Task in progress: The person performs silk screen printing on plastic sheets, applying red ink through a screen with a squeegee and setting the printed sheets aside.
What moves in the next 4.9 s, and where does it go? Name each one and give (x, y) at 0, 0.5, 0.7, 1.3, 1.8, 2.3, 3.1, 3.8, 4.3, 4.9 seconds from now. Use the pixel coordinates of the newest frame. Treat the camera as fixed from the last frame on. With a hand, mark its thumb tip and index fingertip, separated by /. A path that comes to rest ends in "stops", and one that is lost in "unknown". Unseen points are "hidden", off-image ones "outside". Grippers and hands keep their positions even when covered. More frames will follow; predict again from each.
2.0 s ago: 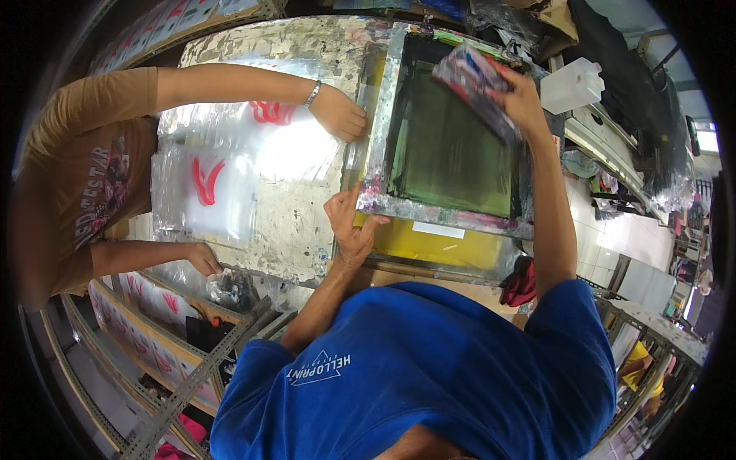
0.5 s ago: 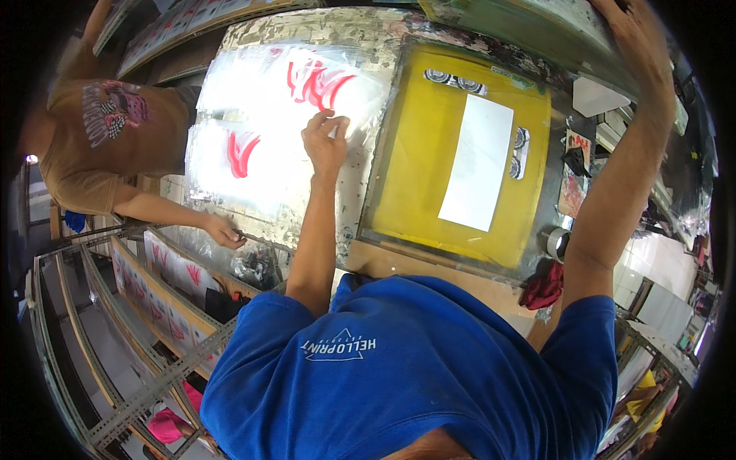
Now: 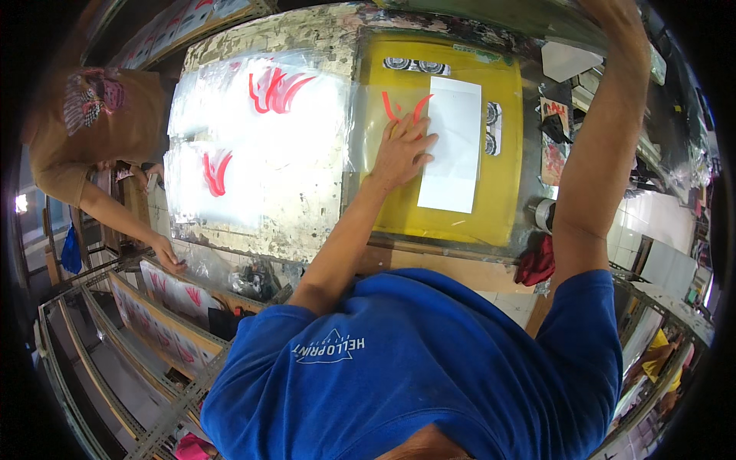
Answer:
metal silk screen frame: (498, 4) (524, 17) (526, 22) (532, 28) (463, 75) (453, 111) (454, 109) outside (493, 5) (518, 9)
ink-stained squeegee: hidden hidden hidden hidden (468, 78) (457, 154) (461, 28) hidden hidden hidden
clear plastic sheet with red print: (408, 122) (415, 111) (415, 113) (415, 114) (360, 109) (360, 109) (360, 109) (360, 109) (360, 109) hidden
clear plastic sheet with red print: hidden hidden hidden hidden hidden hidden hidden (289, 103) (345, 114) (414, 113)
left hand: (430, 159)/(435, 136) (434, 139)/(439, 116) (436, 139)/(439, 117) (439, 139)/(441, 115) (400, 135)/(338, 85) (392, 197)/(367, 166) (393, 197)/(361, 168) (300, 124)/(287, 114) (379, 148)/(377, 135) (445, 158)/(453, 137)

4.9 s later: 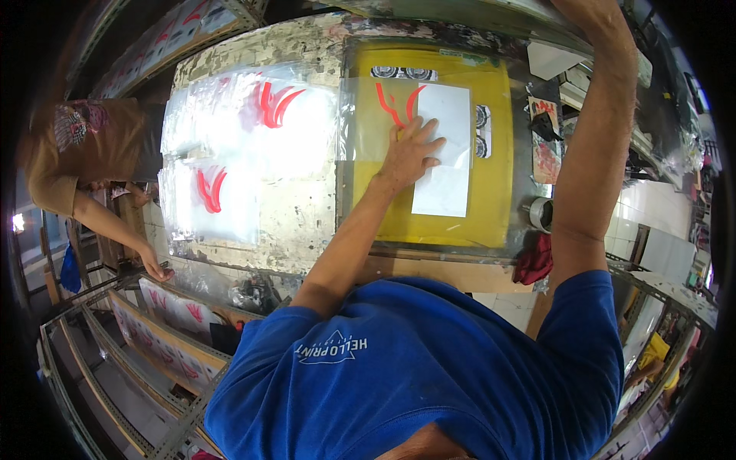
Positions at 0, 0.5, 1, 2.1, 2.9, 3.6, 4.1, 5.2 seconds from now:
metal silk screen frame: (500, 11) (502, 18) (505, 23) (441, 116) (446, 112) outside outside (468, 11)
ink-stained squeegee: hidden hidden hidden (444, 152) (451, 42) outside hidden hidden
clear plastic sheet with red print: (404, 121) (406, 122) (406, 123) (349, 117) (349, 117) (349, 117) (349, 117) hidden
clear plastic sheet with red print: hidden hidden hidden hidden hidden (282, 115) (282, 119) (404, 121)
left hand: (437, 164)/(443, 142) (441, 165)/(447, 140) (443, 164)/(448, 138) (383, 205)/(359, 181) (384, 207)/(359, 180) (302, 142)/(295, 134) (301, 140)/(297, 139) (424, 141)/(422, 113)
right hand: outside outside outside (441, 164)/(426, 130) (460, 43)/(455, 16) outside outside outside

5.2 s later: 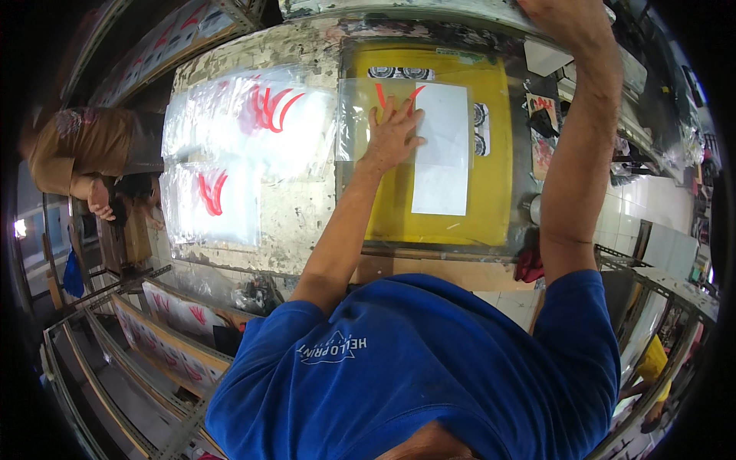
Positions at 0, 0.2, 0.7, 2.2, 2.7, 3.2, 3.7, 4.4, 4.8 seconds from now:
metal silk screen frame: (460, 8) (461, 17) (453, 27) (439, 116) (427, 99) (449, 6) (492, 17) (500, 24) (495, 24)
ink-stained squeegee: hidden hidden hidden (442, 32) (457, 121) hidden hidden hidden hidden
clear plastic sheet with red print: (403, 121) (403, 122) (403, 124) (352, 118) (352, 118) (352, 118) (352, 118) hidden hidden
clear plastic sheet with red print: hidden hidden hidden hidden hidden (279, 121) (391, 130) (405, 123) (403, 123)
left hand: (423, 141)/(421, 112) (426, 141)/(423, 111) (429, 138)/(425, 109) (383, 211)/(358, 182) (382, 175)/(338, 144) (311, 148)/(306, 146) (421, 157)/(418, 130) (435, 141)/(434, 115) (436, 139)/(432, 113)
right hand: outside outside outside (438, 39)/(428, 15) (484, 118)/(459, 75) outside outside outside outside

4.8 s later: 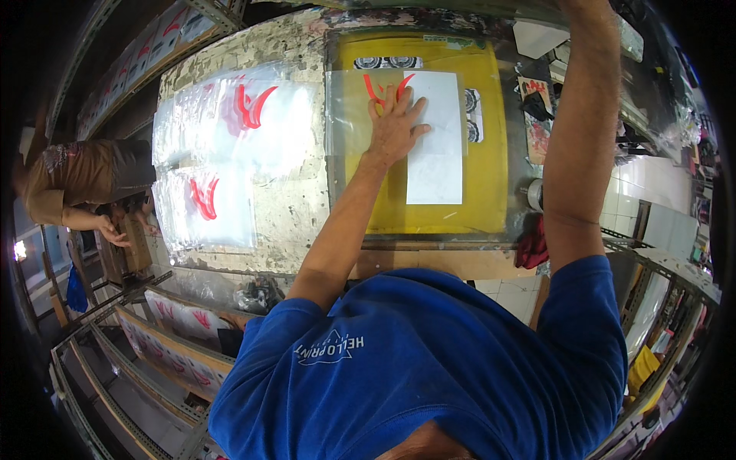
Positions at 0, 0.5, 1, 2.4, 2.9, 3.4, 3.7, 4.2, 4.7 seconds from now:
metal silk screen frame: (483, 7) (451, 6) (430, 98) (429, 41) (464, 4) (487, 6) (502, 8) (500, 14) (433, 52)
ink-stained squeegee: hidden hidden (443, 154) (463, 21) hidden hidden hidden hidden (433, 40)
clear plastic sheet with red print: (394, 113) (393, 113) (336, 112) (336, 112) (336, 112) (336, 112) (336, 112) hidden hidden
clear plastic sheet with red print: hidden hidden hidden hidden (259, 120) (351, 127) (395, 115) (396, 114) (393, 128)
left hand: (428, 128)/(423, 102) (430, 113)/(407, 75) (380, 195)/(345, 162) (347, 86)/(318, 70) (286, 142)/(284, 141) (395, 150)/(389, 127) (429, 144)/(431, 118) (432, 140)/(430, 113) (390, 146)/(308, 90)
right hand: outside outside (432, 158)/(425, 123) (518, 32)/outside outside outside outside outside (474, 45)/(457, 7)

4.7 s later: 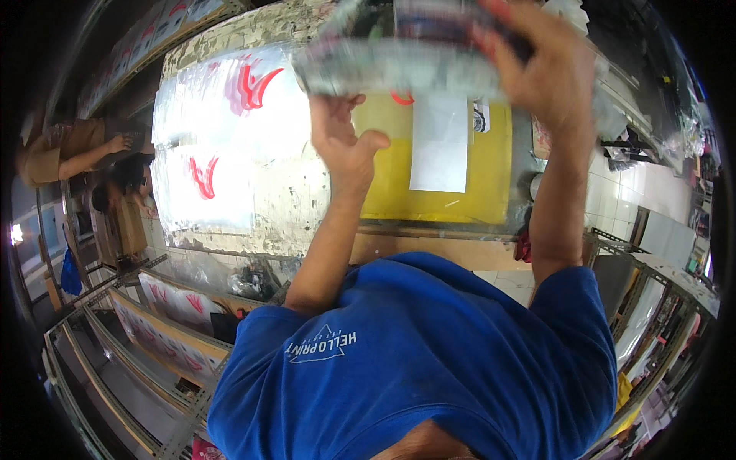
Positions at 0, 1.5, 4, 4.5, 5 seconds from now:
metal silk screen frame: (449, 34) (443, 76) hidden hidden (524, 8)
ink-stained squeegee: (449, 23) (457, 84) hidden hidden hidden
clear plastic sheet with red print: hidden hidden (376, 108) (401, 99) (398, 98)
left hand: (399, 126)/(316, 67) (380, 158)/(336, 131) (408, 134)/(406, 108) (431, 127)/(428, 98) (435, 117)/(427, 82)
right hand: (489, 31)/outside (476, 82)/(457, 43) unknown

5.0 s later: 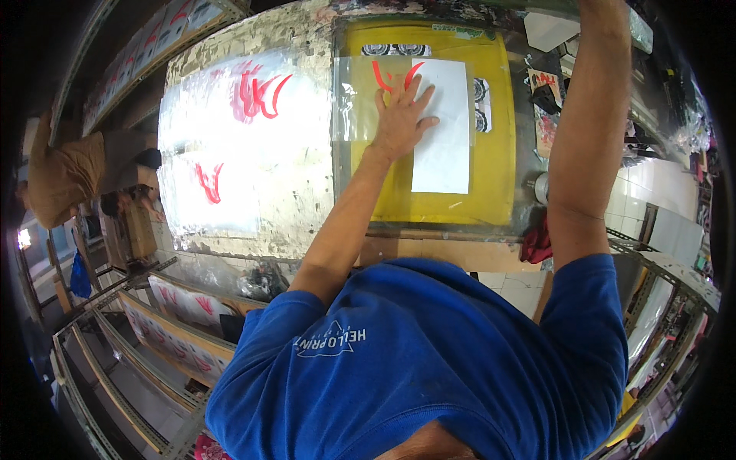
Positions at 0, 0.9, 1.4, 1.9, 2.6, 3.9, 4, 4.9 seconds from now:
metal silk screen frame: (512, 5) (437, 95) (437, 93) (434, 77) outside outside outside outside
ink-stained squeegee: hidden (444, 132) (437, 10) (453, 96) hidden hidden hidden hidden
clear plastic sheet with red print: (399, 100) (342, 99) (342, 99) (342, 99) (397, 98) (75, 153) (75, 153) hidden
clear plastic sheet with red print: hidden hidden hidden hidden hidden (330, 110) (347, 110) (401, 101)
left hand: (435, 119)/(426, 84) (387, 186)/(357, 161) (388, 189)/(358, 164) (381, 172)/(337, 145) (351, 117)/(347, 122) (364, 138)/(358, 123) (383, 141)/(377, 124) (430, 133)/(430, 107)
right hand: outside (439, 146)/(424, 110) (436, 14)/outside (472, 106)/(451, 63) outside outside outside outside

